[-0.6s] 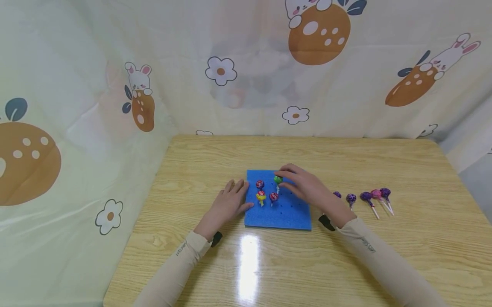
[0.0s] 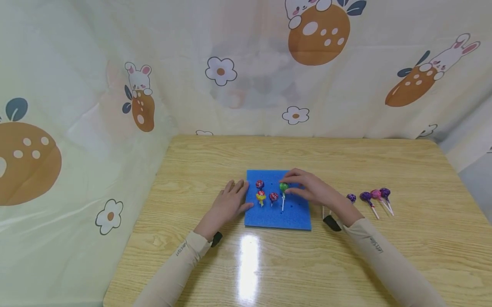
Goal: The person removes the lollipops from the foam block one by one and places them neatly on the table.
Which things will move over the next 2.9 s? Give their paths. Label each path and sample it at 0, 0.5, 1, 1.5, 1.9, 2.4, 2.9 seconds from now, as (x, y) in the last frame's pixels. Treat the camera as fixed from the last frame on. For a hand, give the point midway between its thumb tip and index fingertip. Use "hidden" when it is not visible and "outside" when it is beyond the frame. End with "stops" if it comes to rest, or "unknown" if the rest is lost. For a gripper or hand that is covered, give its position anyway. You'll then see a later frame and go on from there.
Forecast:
green lollipop: (284, 190) (288, 192) (297, 192) (306, 194) (315, 196) (334, 195) (348, 195)
right hand: (290, 187) (294, 189) (302, 189) (310, 190) (320, 191) (338, 190) (353, 190)

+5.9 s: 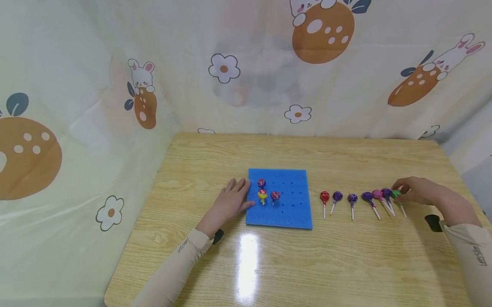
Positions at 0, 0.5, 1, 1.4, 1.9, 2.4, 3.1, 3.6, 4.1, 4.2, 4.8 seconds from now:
right hand: (398, 192) (401, 191) (385, 188) (364, 189) (336, 190) (303, 189) (281, 194) (279, 195) (281, 190) stops

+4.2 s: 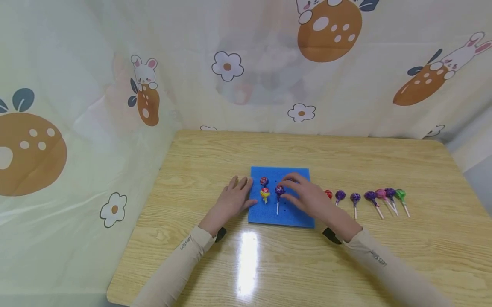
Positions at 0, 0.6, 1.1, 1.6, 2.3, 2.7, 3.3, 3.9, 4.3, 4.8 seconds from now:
purple lollipop with red top: (280, 193) (281, 195) (284, 194) (288, 194) (306, 194) (317, 195) (335, 195) (349, 194) (354, 194) (370, 197)
right hand: (285, 190) (288, 192) (291, 191) (295, 192) (312, 191) (323, 192) (341, 192) (355, 190) (360, 190) (376, 192)

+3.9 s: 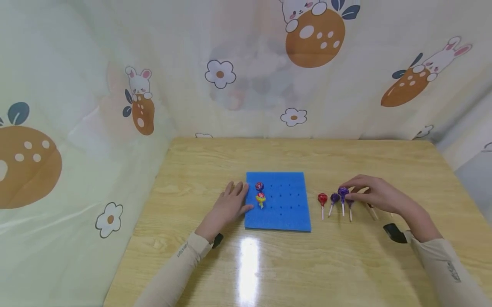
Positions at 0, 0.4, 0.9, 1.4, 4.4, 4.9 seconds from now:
purple lollipop with red top: (343, 194) (347, 194) (363, 196) (383, 196) (403, 195) (403, 195)
right hand: (348, 190) (353, 190) (368, 192) (386, 192) (399, 183) (385, 185)

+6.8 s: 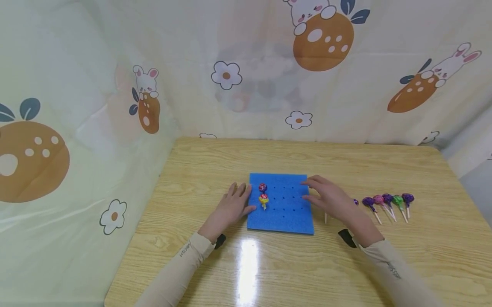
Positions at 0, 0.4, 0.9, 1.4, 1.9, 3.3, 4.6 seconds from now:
purple lollipop with red top: (263, 188) (263, 188) (263, 188) (262, 188) (263, 185) (285, 191) (315, 196)
right hand: (308, 190) (282, 190) (270, 188) (269, 187) (269, 185) (291, 189) (320, 192)

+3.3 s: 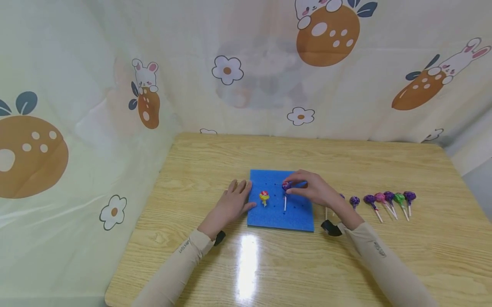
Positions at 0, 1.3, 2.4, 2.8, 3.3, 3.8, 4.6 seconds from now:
purple lollipop with red top: (286, 188) (316, 194) (343, 196) (352, 196) (376, 199) (388, 194) (409, 196)
right hand: (292, 187) (321, 190) (347, 192) (357, 192) (378, 194) (390, 190) (408, 191)

